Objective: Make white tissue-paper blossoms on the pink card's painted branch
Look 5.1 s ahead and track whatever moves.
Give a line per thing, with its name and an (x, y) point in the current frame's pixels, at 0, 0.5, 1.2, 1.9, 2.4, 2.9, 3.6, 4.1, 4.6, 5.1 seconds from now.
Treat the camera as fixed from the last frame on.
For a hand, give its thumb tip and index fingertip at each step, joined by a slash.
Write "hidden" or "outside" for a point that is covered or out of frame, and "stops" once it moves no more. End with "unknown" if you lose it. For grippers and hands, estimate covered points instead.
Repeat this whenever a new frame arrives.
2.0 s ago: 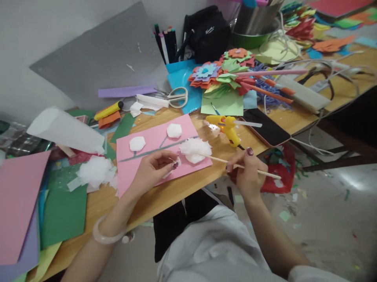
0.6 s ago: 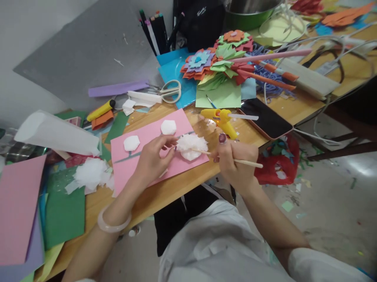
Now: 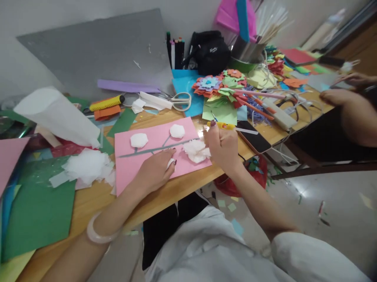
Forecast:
wooden stick: (216, 143) (240, 159) (219, 160) (198, 150) (197, 147) (210, 149) (241, 168) (244, 168) (250, 179) (212, 186)
small white tissue square: hidden (112, 196) (112, 196) (112, 196) (112, 196) (112, 196) (112, 196) (117, 198) (163, 170) (185, 156)
left hand: (173, 163)/(175, 153) (178, 172)/(176, 153) (179, 173)/(178, 156) (179, 173)/(177, 156) (178, 173)/(177, 156) (180, 176)/(176, 155) (190, 170)/(177, 151) (108, 197)/(109, 201) (161, 167)/(158, 162) (188, 151)/(189, 141)
right hand: (212, 125)/(213, 151) (254, 140)/(235, 159) (214, 140)/(206, 159) (187, 134)/(194, 154) (182, 131)/(193, 151) (211, 124)/(204, 150) (236, 154)/(227, 158) (239, 163)/(237, 164) (255, 170)/(241, 179) (203, 183)/(198, 182)

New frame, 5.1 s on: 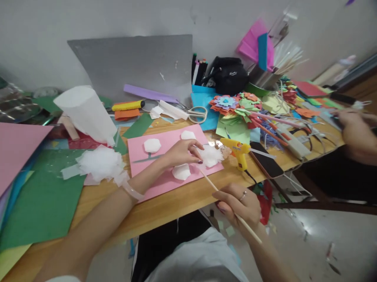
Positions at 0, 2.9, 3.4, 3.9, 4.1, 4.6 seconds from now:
wooden stick: (229, 204) hidden (248, 222) (247, 219) (246, 218) (240, 206)
small white tissue square: (122, 179) (122, 179) (124, 178) (190, 179) (202, 173) (207, 174)
left hand: (201, 162)/(203, 152) (117, 172)/(118, 170) (117, 177)/(114, 181) (188, 176)/(187, 177) (200, 168)/(203, 171) (192, 159)/(194, 158)

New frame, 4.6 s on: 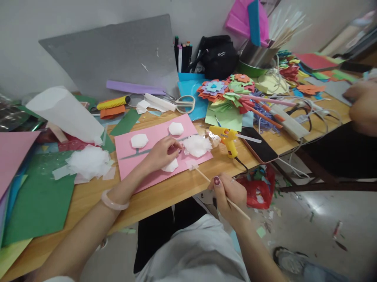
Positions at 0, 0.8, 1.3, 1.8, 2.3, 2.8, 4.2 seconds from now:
wooden stick: (222, 193) (195, 182) (194, 181) (217, 190) (212, 178) (213, 184) (214, 177)
small white tissue square: (192, 164) (188, 151) hidden hidden hidden hidden hidden
small white tissue square: hidden hidden hidden hidden hidden (101, 163) (190, 148)
left hand: (179, 151)/(181, 150) (171, 152)/(178, 150) (170, 152)/(178, 150) (162, 151)/(165, 149) (84, 170)/(86, 168) (96, 167)/(98, 166) (181, 148)/(185, 139)
right hand: (216, 180)/(211, 192) (189, 173)/(190, 181) (191, 175)/(189, 184) (211, 181)/(205, 183) (205, 177)/(203, 175) (205, 180)/(203, 180) (215, 173)/(207, 175)

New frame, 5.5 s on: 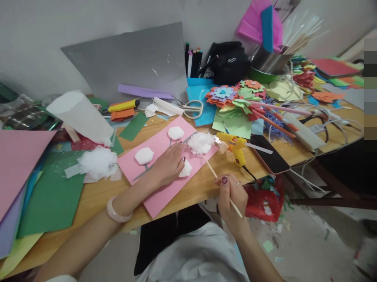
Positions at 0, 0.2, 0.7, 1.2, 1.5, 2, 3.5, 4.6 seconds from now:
wooden stick: (222, 185) (217, 191) (242, 202) (228, 198) (233, 201) (242, 204) (223, 181) (244, 199)
small white tissue square: hidden hidden hidden hidden (88, 164) (177, 167) (202, 157) hidden
left hand: (182, 159)/(185, 146) (181, 162)/(185, 148) (132, 162)/(137, 158) (89, 173)/(86, 160) (84, 169)/(79, 154) (173, 172)/(172, 158) (180, 164)/(181, 152) (182, 187)/(182, 155)
right hand: (224, 181)/(214, 185) (219, 185)/(210, 192) (244, 196)/(228, 199) (232, 194)/(219, 199) (238, 196)/(224, 203) (245, 196)/(230, 203) (223, 174)/(215, 181) (247, 191)/(232, 200)

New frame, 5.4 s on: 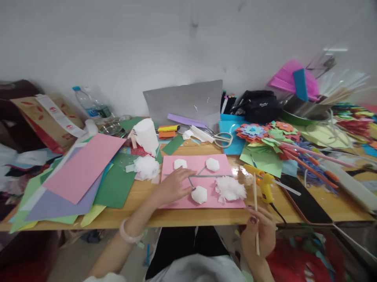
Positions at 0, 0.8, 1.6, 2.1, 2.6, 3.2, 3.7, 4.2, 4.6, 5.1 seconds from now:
wooden stick: (256, 213) (234, 205) (240, 195) (242, 203) (237, 201) (241, 199) (246, 203) (278, 218) (263, 207) (262, 206)
small white tissue square: hidden (141, 176) (202, 170) (208, 175) (207, 174) (207, 179) (211, 180) (234, 188) (232, 180) hidden
left hand: (192, 189)/(197, 175) (142, 174)/(140, 177) (204, 173)/(198, 162) (210, 175)/(204, 167) (209, 177)/(203, 166) (211, 180)/(206, 168) (214, 180)/(208, 171) (217, 178)/(204, 169) (223, 187)/(209, 172) (219, 186)/(210, 166)
right hand: (249, 218)/(244, 212) (238, 208)/(222, 210) (262, 197)/(241, 204) (258, 203)/(238, 210) (255, 202)/(235, 208) (259, 195)/(241, 206) (263, 200)/(246, 211) (294, 213)/(269, 222) (270, 200)/(247, 205) (269, 201)/(248, 204)

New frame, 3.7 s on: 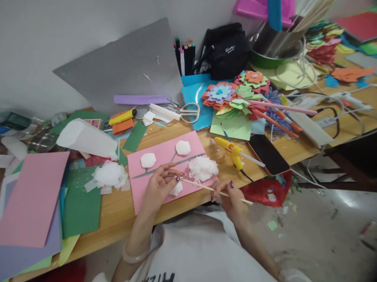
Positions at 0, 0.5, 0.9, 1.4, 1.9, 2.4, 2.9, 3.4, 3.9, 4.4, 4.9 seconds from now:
wooden stick: (214, 190) (243, 197) (230, 189) (230, 188) (223, 200) (211, 199) (203, 176) (234, 200) (221, 193) (203, 195) (196, 194)
small white tissue square: (178, 178) (202, 178) (201, 169) hidden hidden hidden hidden hidden hidden hidden hidden
small white tissue square: (125, 186) (125, 186) (125, 186) (125, 186) (125, 186) (125, 186) (125, 186) (125, 186) (122, 189) (118, 192) (154, 181)
left hand: (180, 178)/(175, 166) (184, 173)/(171, 163) (192, 179)/(178, 163) (191, 174)/(179, 155) (190, 173)/(182, 156) (186, 179)/(185, 164) (184, 185)/(186, 167) (187, 190)/(187, 169) (135, 186)/(136, 181) (118, 193)/(119, 195) (153, 184)/(152, 175)
right hand: (230, 184)/(215, 198) (256, 189)/(236, 201) (236, 181)/(217, 189) (235, 182)/(218, 189) (223, 193)/(212, 200) (210, 189)/(205, 201) (190, 163)/(194, 178) (240, 184)/(221, 196) (210, 189)/(215, 194) (201, 192)/(196, 197) (208, 184)/(198, 201)

